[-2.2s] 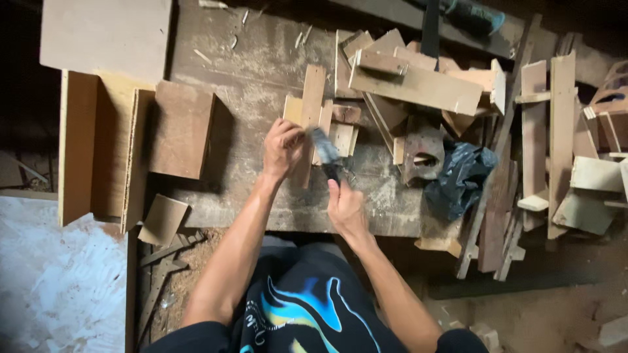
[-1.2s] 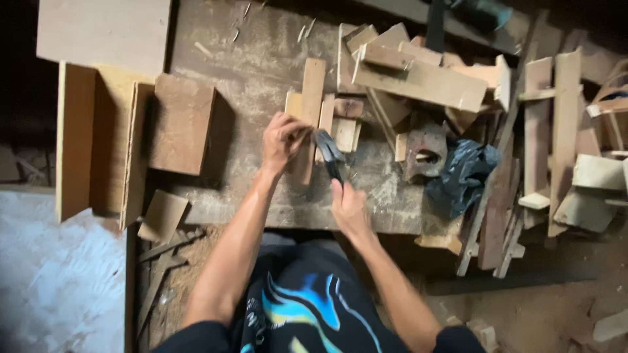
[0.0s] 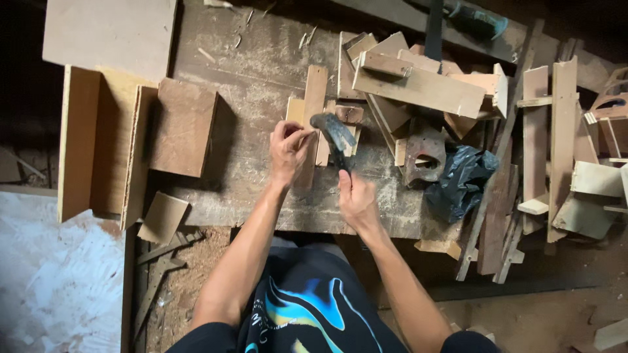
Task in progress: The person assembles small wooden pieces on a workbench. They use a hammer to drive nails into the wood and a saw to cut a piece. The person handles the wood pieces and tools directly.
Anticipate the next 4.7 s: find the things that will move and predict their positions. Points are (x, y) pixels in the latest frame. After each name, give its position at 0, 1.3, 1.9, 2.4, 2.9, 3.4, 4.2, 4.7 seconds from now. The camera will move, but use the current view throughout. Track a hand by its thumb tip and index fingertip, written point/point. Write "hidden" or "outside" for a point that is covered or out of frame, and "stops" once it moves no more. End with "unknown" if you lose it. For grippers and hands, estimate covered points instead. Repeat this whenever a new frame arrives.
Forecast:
claw hammer with black handle: (338, 149) (339, 134) (341, 157) (335, 157) (342, 161) (349, 157) (342, 157) (340, 163)
right hand: (342, 171)/(341, 185) (357, 159)/(363, 184) (349, 182)/(351, 188) (346, 182)/(349, 185) (350, 184)/(354, 184) (355, 181)/(354, 190) (348, 180)/(351, 191) (343, 183)/(344, 192)

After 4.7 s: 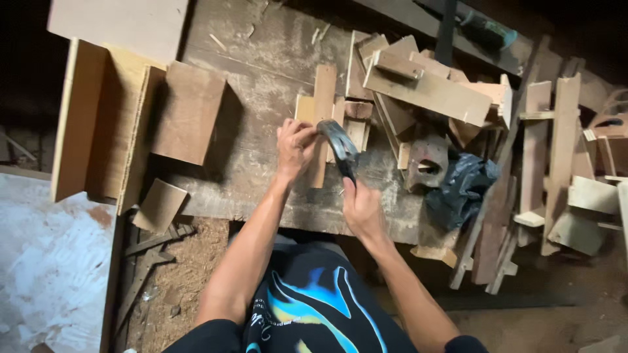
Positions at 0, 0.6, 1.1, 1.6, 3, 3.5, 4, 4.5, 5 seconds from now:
claw hammer with black handle: (342, 155) (344, 151) (337, 154) (359, 151) (362, 142) (358, 140) (347, 136) (353, 129) (339, 130)
left hand: (317, 135)/(315, 126) (318, 133)/(315, 126) (318, 132)/(317, 124) (296, 133)/(303, 130) (317, 143)/(317, 139) (302, 143)/(305, 144) (321, 144)/(307, 128) (312, 143)/(308, 126) (313, 141)/(309, 125)
right hand: (344, 175)/(344, 185) (346, 173)/(342, 185) (346, 177)/(351, 191) (362, 177)/(356, 193) (366, 164)/(355, 184) (364, 164)/(355, 184) (356, 165)/(352, 183) (359, 159)/(360, 172) (354, 152)/(364, 164)

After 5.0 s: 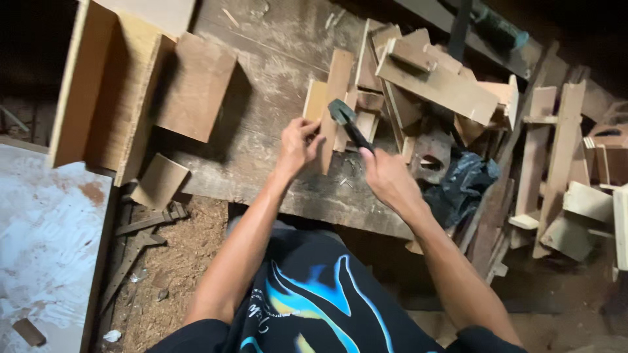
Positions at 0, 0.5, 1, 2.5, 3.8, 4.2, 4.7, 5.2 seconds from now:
claw hammer with black handle: (350, 126) (353, 102) (355, 119) (354, 137) (366, 141) (359, 147) (359, 143) (376, 134)
small wooden assembly with long slat: (333, 110) (333, 110) (332, 111) (335, 113) (339, 115) (345, 120) (347, 116) (346, 115)
left hand: (321, 135)/(318, 119) (322, 136)/(319, 122) (323, 136)/(318, 121) (326, 141)/(322, 125) (328, 144)/(323, 130) (329, 143)/(324, 131) (339, 165)/(329, 124) (331, 181)/(330, 123)
right hand: (364, 148)/(373, 162) (369, 123)/(380, 143) (371, 146)/(376, 164) (363, 162)/(364, 179) (372, 169)/(364, 184) (365, 169)/(366, 183) (362, 169)/(357, 180) (370, 169)/(362, 181)

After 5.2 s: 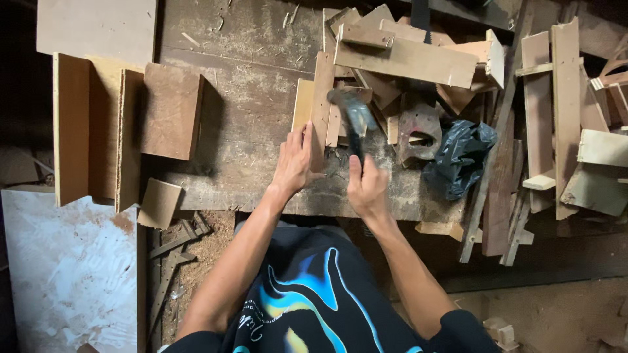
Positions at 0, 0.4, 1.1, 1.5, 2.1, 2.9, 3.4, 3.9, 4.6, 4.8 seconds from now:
claw hammer with black handle: (354, 125) (344, 129) (336, 133) (336, 130) (351, 128) (338, 140) (344, 127) (355, 127) (346, 133) (330, 136)
left hand: (323, 179)/(308, 122) (322, 177)/(309, 124) (314, 143)/(287, 110) (315, 142)/(291, 111) stops
right hand: (353, 161)/(350, 175) (347, 158)/(350, 178) (343, 159)/(353, 174) (344, 161)/(348, 178) (354, 158)/(359, 166) (347, 162)/(359, 173) (348, 158)/(352, 168) (350, 155)/(354, 168) (347, 164)/(354, 166) (337, 159)/(349, 170)

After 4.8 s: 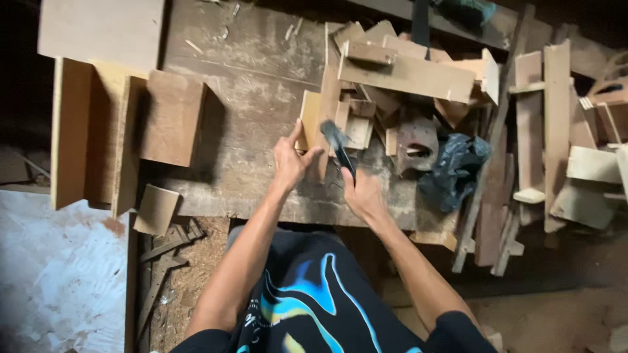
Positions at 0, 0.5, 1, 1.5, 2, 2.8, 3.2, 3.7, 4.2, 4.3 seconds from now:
claw hammer with black handle: (338, 145) (356, 138) (354, 135) (338, 146) (329, 147) (338, 128) (326, 126) (329, 134) (333, 144) (333, 154)
left hand: (322, 151)/(299, 122) (321, 152)/(297, 122) (323, 152)/(298, 122) (321, 154)/(296, 122) (320, 156)/(300, 126) (319, 155)/(308, 129) (319, 153)/(305, 122) (321, 156)/(309, 132) (319, 159)/(305, 129) (318, 159)/(299, 125)
right hand: (344, 167)/(355, 178) (357, 165)/(362, 177) (354, 164)/(359, 180) (346, 169)/(353, 181) (345, 172)/(355, 179) (358, 162)/(366, 173) (350, 149)/(368, 159) (348, 147)/(372, 152) (354, 162)/(369, 170) (354, 174)/(369, 179)

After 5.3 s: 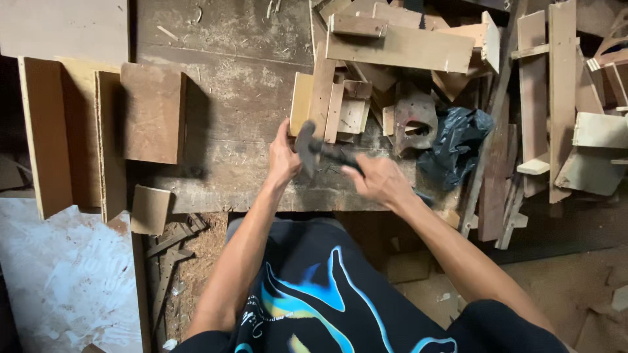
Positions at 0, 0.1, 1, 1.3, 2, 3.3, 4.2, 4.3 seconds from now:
claw hammer with black handle: (324, 150) (330, 141) (324, 138) (331, 137) (345, 130) (340, 133) (353, 124) (371, 113)
right hand: (347, 171)/(363, 170) (349, 164)/(365, 164) (342, 163)/(358, 166) (343, 163)/(361, 167) (351, 158)/(350, 175) (347, 158)/(347, 173) (355, 157)/(351, 172) (366, 156)/(360, 172)

